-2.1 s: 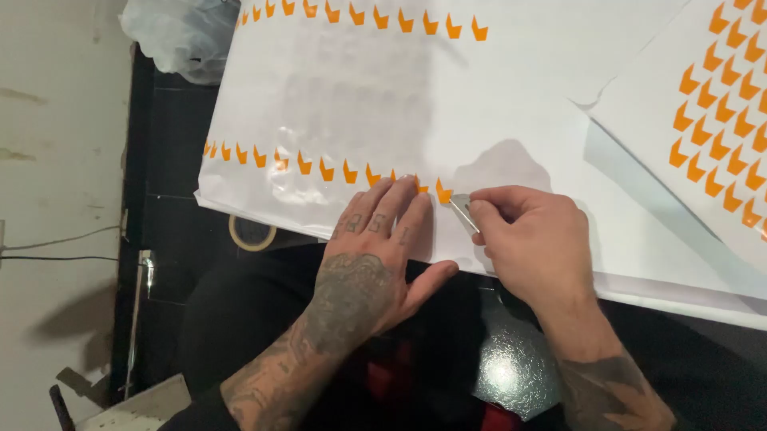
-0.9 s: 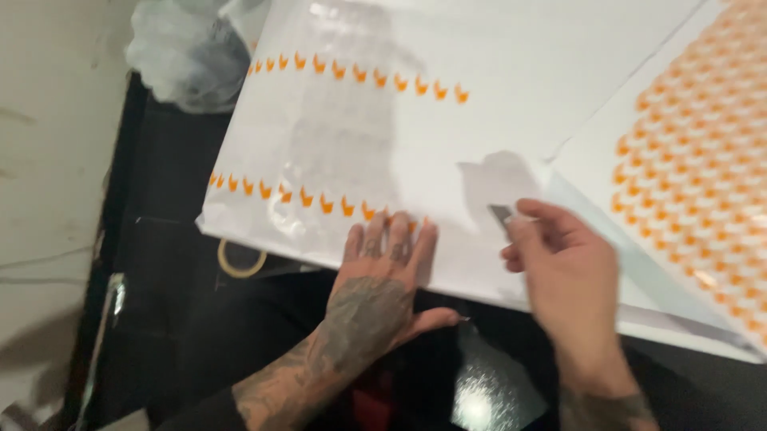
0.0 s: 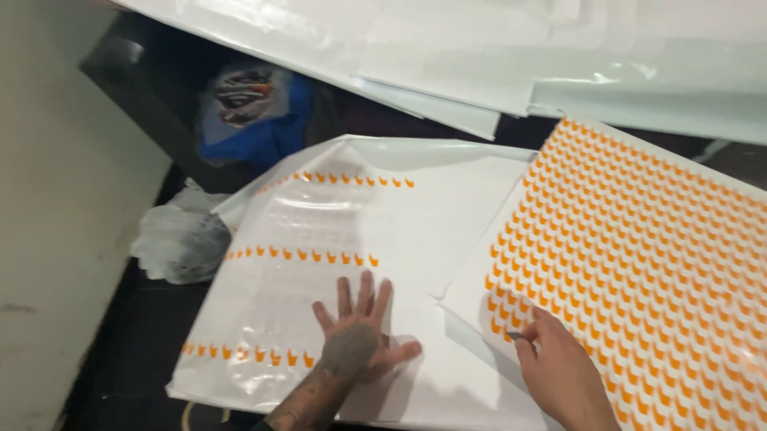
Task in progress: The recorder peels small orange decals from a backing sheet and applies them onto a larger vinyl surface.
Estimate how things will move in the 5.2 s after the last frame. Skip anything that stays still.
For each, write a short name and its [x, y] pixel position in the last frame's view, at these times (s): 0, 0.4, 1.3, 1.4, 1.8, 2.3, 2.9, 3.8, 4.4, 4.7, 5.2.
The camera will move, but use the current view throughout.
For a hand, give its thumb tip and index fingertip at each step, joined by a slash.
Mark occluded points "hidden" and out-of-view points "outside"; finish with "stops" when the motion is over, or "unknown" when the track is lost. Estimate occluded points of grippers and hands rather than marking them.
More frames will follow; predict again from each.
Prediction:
small metal blade: [515, 336] [505, 346] [501, 291] [498, 290] [495, 295] [487, 298] [457, 194] [456, 198] [460, 197] [448, 182] [444, 180]
orange chevron decal: hidden hidden [488, 279] [488, 279] [488, 280] [474, 281] [449, 179] [445, 187] [451, 185] [438, 172] [435, 171]
left hand: [421, 349]/[385, 280] [423, 352]/[384, 282] [483, 285]/[473, 285] [484, 280]/[468, 280] [485, 284]/[468, 284] [478, 289]/[460, 277] [396, 184]/[392, 154] [364, 131]/[365, 129] [406, 161]/[404, 144] [428, 209]/[411, 168] [429, 211]/[414, 169]
right hand: [521, 339]/[530, 331] [510, 350]/[519, 336] [504, 292]/[510, 295] [502, 291]/[508, 295] [498, 291]/[504, 299] [490, 296]/[491, 300] [462, 196]/[465, 195] [461, 201]/[464, 202] [466, 197]/[467, 199] [451, 181]/[451, 182] [449, 176]/[449, 179]

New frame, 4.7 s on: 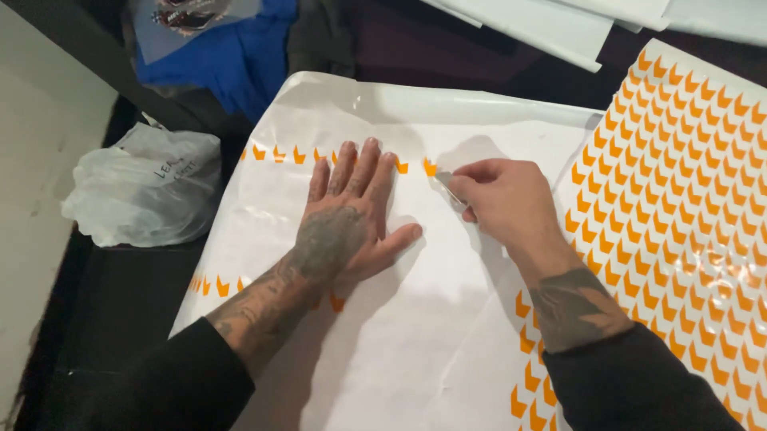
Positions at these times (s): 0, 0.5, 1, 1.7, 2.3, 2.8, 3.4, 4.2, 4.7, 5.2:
small metal blade: [447, 183] [440, 180] [441, 183] [603, 291] [568, 307] [571, 306] [574, 305] [543, 338] stops
left hand: [414, 233]/[383, 157] [415, 235]/[388, 160] [416, 233]/[413, 165] [419, 208]/[423, 162] [498, 121]/[495, 145] [511, 164]/[547, 113] [515, 163]/[538, 124] [509, 323]/[492, 304] stops
right hand: [452, 184]/[452, 181] [449, 175]/[448, 177] [448, 174]/[449, 177] [622, 306]/[603, 301] [588, 312]/[572, 312] [592, 314]/[577, 313] [588, 315]/[577, 307] [549, 337]/[555, 339] stops

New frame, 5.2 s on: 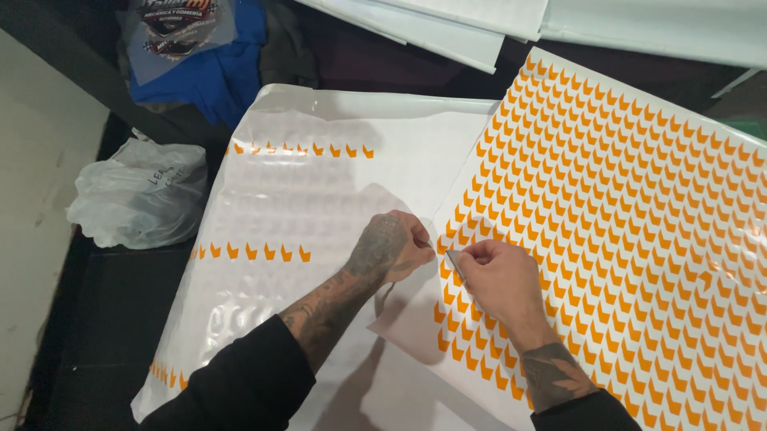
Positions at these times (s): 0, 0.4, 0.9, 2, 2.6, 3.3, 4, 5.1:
small metal blade: [454, 260] [452, 260] [418, 169] [449, 137] [452, 128] [400, 156] stops
orange chevron decal: [441, 247] [440, 245] [404, 158] [439, 123] [443, 112] [387, 149] stops
left hand: [430, 255]/[420, 245] [438, 254]/[420, 243] [376, 210]/[365, 173] [396, 184]/[360, 143] [437, 241]/[441, 216] [388, 192]/[372, 157] [387, 193]/[379, 148] [389, 194]/[370, 147]
right hand: [456, 255]/[463, 262] [459, 257]/[458, 259] [424, 167]/[424, 168] [462, 135]/[455, 139] [458, 137]/[455, 134] [408, 152]/[408, 154] stops

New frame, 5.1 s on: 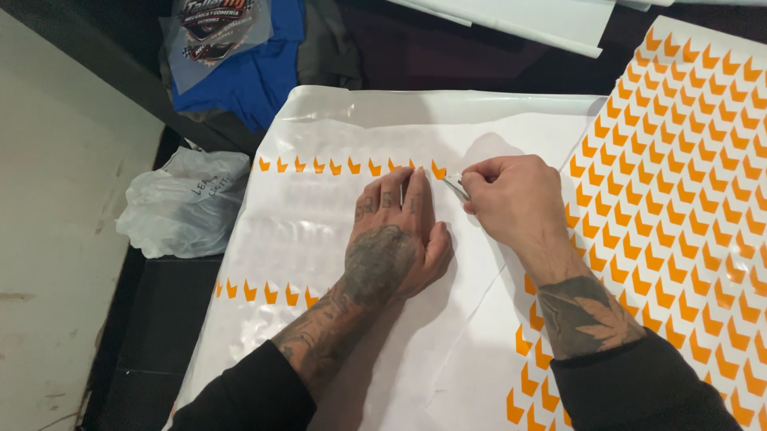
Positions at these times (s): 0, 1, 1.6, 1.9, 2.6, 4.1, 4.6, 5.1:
small metal blade: [455, 183] [550, 133] [548, 306] [544, 309] [541, 311] [479, 179] [480, 179] [570, 181]
orange chevron decal: hidden hidden [527, 285] [527, 285] [526, 294] [459, 170] stops
left hand: [440, 230]/[416, 168] [466, 216]/[437, 191] [516, 293]/[501, 283] [514, 295]/[499, 282] [528, 292]/[494, 284] [452, 225]/[436, 168] [452, 226]/[440, 167] [454, 220]/[449, 161]
right hand: [469, 176]/[466, 180] [570, 138]/[561, 133] [556, 309]/[560, 309] [555, 311]/[555, 313] [553, 313]/[553, 315] [492, 174]/[492, 178] [494, 174]/[492, 179] [586, 177]/[582, 185]

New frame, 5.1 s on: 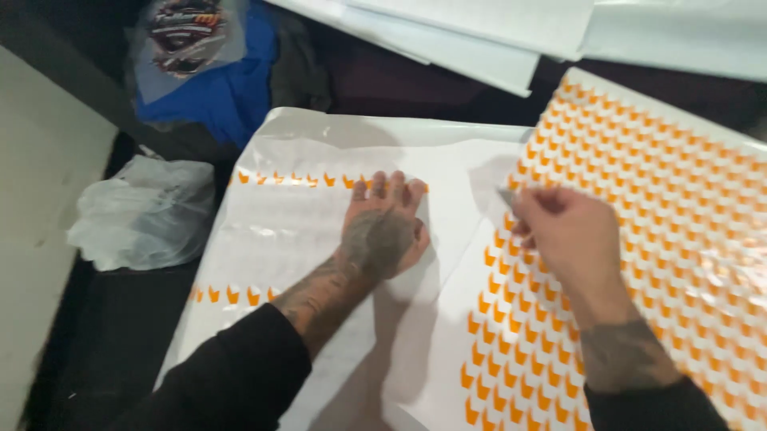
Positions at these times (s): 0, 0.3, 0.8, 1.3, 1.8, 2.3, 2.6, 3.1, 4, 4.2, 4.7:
small metal blade: [508, 198] [511, 257] [504, 273] [503, 275] [464, 189] [458, 192] [459, 194] [516, 191] [513, 260] [510, 261] [490, 373]
orange chevron decal: hidden [492, 259] [493, 260] [495, 261] [448, 178] [441, 185] stops
orange chevron decal: hidden hidden hidden hidden hidden hidden hidden hidden [505, 244] [503, 245] [466, 344]
left hand: [419, 229]/[414, 180] [487, 239]/[473, 234] [487, 261]/[473, 251] [488, 268]/[474, 257] [426, 230]/[420, 190] [426, 234]/[417, 190] [430, 234]/[423, 187] [457, 236]/[441, 182] [496, 252]/[480, 244] [495, 253]/[477, 247] [243, 341]/[236, 314]
right hand: [519, 195]/[517, 201] [525, 253]/[524, 255] [515, 273]/[516, 275] [512, 275]/[510, 279] [474, 187]/[471, 187] [468, 189]/[464, 191] [468, 189]/[465, 193] [525, 190]/[524, 191] [520, 257]/[521, 262] [518, 259]/[517, 263] [509, 397]/[502, 378]

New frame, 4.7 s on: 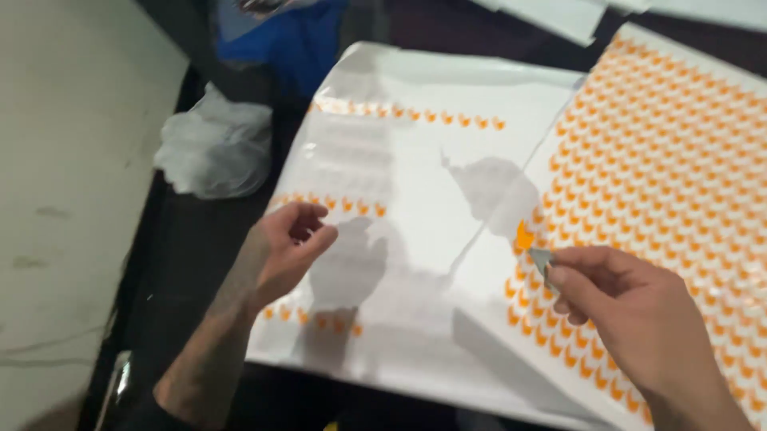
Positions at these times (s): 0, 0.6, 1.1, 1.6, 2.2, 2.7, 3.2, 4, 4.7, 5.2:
small metal blade: [542, 260] [422, 220] [412, 220] [409, 222] [410, 223] [410, 223] [469, 174] [542, 227] [540, 232] [417, 220]
orange chevron decal: [524, 236] [413, 204] [399, 210] stops
left hand: [336, 228]/[326, 212] [384, 267]/[371, 224] [394, 257]/[378, 213] [394, 259]/[376, 214] [394, 258]/[373, 208] [393, 257]/[380, 206] [392, 258]/[382, 210] [387, 240]/[369, 182] [402, 226]/[357, 122] [360, 207]/[356, 190]
right hand: [558, 274]/[551, 266] [430, 221]/[432, 217] [419, 217]/[419, 219] [417, 217]/[418, 219] [417, 217]/[419, 220] [417, 217]/[420, 221] [482, 180]/[479, 179] [552, 236]/[551, 232] [551, 242]/[553, 235] [420, 224]/[427, 219]

